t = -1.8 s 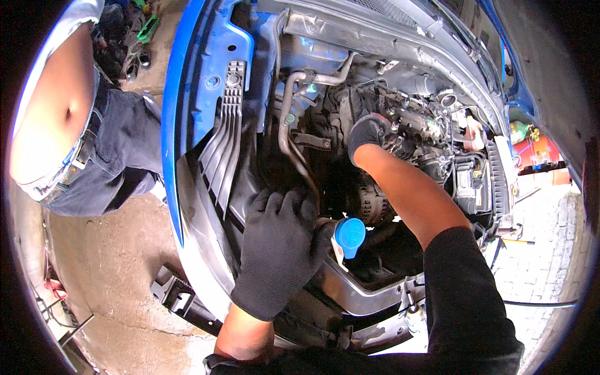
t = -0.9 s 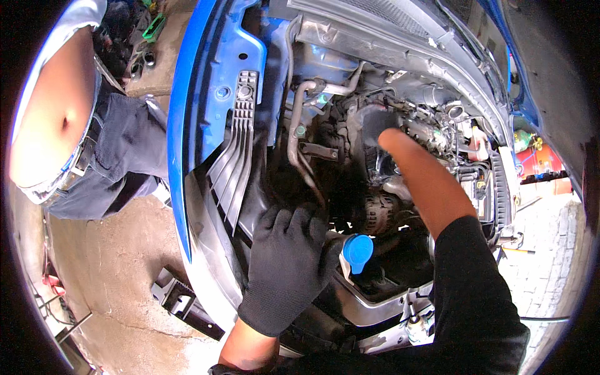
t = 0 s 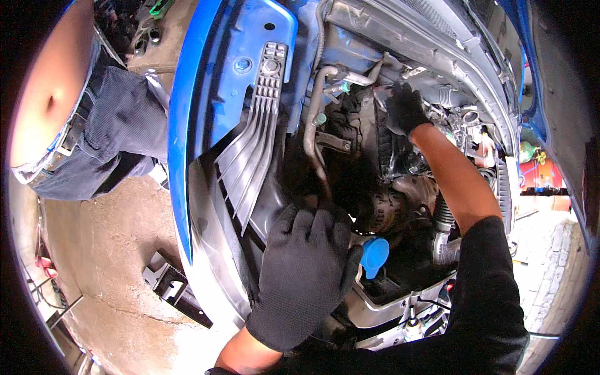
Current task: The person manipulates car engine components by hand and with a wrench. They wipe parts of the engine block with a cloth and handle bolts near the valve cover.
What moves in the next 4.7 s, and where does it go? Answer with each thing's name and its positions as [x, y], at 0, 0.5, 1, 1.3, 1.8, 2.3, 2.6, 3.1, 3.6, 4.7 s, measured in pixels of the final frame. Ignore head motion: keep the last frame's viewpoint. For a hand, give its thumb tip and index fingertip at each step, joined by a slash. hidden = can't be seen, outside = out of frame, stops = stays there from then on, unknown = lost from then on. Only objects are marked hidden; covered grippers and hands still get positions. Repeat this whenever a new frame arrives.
stained pink cloth rag: [385, 96] [382, 144] [408, 236] [415, 291] outside outside [393, 353] [452, 316] [444, 316] [460, 283]
left hand: [359, 252]/[341, 227] [358, 246]/[337, 222] [352, 237]/[337, 216] [350, 224]/[338, 209] [295, 331]/[286, 323] [308, 329]/[299, 318] [296, 330]/[288, 321] [328, 354]/[318, 353] [453, 329]/[456, 317] [460, 320]/[455, 315]
right hand: [392, 108]/[388, 95] [380, 156]/[378, 149] [414, 258]/[422, 238] [415, 327]/[426, 317] outside outside [406, 362]/[403, 359] [467, 319]/[466, 315] [468, 323]/[465, 313] [473, 282]/[477, 273]

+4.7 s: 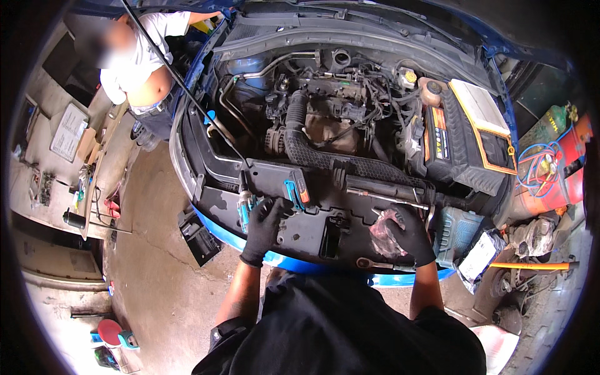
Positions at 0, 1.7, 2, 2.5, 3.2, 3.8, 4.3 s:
left hand: [280, 203]/[286, 204] [281, 157]/[278, 158] stops
right hand: [390, 221]/[394, 205] [371, 165]/[380, 170] stops

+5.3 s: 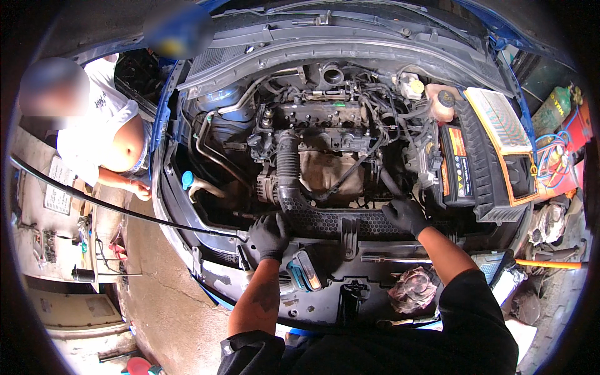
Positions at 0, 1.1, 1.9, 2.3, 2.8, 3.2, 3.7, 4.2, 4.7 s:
left hand: [279, 217]/[277, 219] [284, 215]/[279, 220] [285, 216]/[281, 219] [283, 219]/[277, 224] [284, 218]/[280, 220] [282, 219]/[278, 221] [282, 218]/[279, 222] [282, 217]/[280, 216] [291, 239]/[286, 230]
right hand: [384, 209]/[394, 211] [388, 207]/[395, 206] [306, 176]/[314, 163] [306, 182]/[309, 177] [323, 202]/[326, 196] [317, 199]/[321, 195] [317, 197]/[321, 189] [321, 202]/[324, 188] [333, 297]/[338, 285]

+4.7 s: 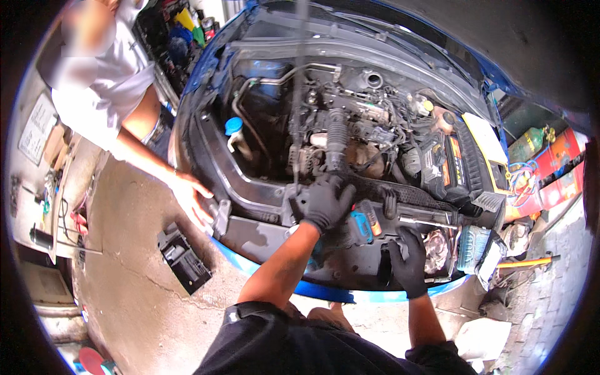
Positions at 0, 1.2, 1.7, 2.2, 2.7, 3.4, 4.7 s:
left hand: [348, 195]/[340, 189] [223, 240]/[223, 236] [223, 122]/[222, 119] [219, 129]/[221, 122] [187, 195]/[187, 194] [190, 206]/[190, 206] [177, 225]/[179, 229]
right hand: [392, 243]/[399, 229] [298, 268]/[299, 255] [270, 226]/[276, 221] [401, 256]/[411, 256] [338, 223]/[353, 207] [286, 233]/[311, 212] [304, 232]/[316, 204]

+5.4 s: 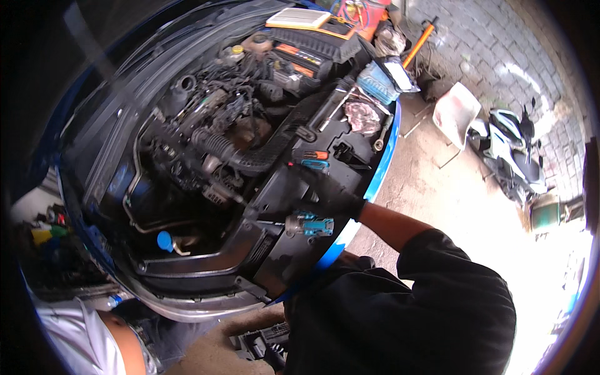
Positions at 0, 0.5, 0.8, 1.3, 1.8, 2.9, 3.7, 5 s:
stained pink cloth rag: [362, 117] [349, 117] [370, 98] [377, 109] stops
orange-and-black needle-nose pliers: hidden hidden [348, 115] [344, 118] [347, 121] [311, 319] [225, 256] [234, 224]
left hand: [258, 321]/[262, 321] [305, 313]/[311, 314] [333, 315]/[341, 315] [344, 314]/[350, 314] [366, 313]/[371, 313] [328, 326]/[327, 323] [252, 327]/[242, 317] [170, 122]/[168, 121]
right hand: [302, 203]/[297, 167] [352, 127]/[348, 114] [372, 96]/[369, 93] [350, 118]/[342, 109] [353, 121]/[341, 113] [328, 322]/[325, 317] [238, 278]/[229, 268] [232, 232]/[238, 221]

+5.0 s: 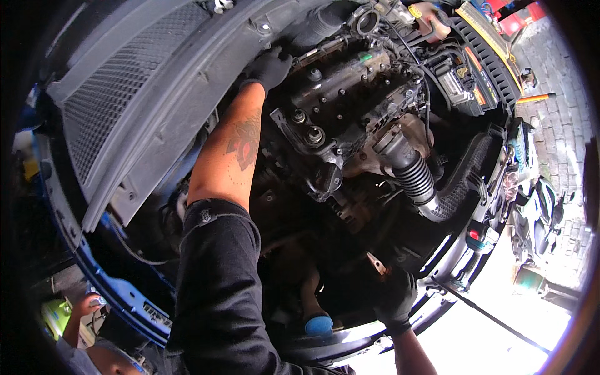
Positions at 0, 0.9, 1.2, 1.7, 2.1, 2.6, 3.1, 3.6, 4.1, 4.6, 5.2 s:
orange-and-black needle-nose pliers: [381, 269] [383, 272] [388, 269] [305, 104] [285, 99] [281, 97] [282, 104] [286, 102] [293, 100] stops
left hand: [286, 57]/[276, 52] [261, 59]/[257, 55] [254, 73]/[250, 72] [256, 80]/[249, 71] [252, 79]/[247, 70] [250, 78]/[245, 68] [250, 80]/[246, 69] [258, 75]/[253, 63] stops
right hand: [380, 281]/[390, 269] [382, 284]/[391, 275] [383, 280]/[394, 272] [326, 134]/[318, 108] [296, 122]/[301, 86] [290, 120]/[289, 101] [293, 121]/[292, 90] [297, 123]/[294, 100] [301, 120]/[296, 100] [297, 116]/[295, 97] [310, 115]/[305, 109]

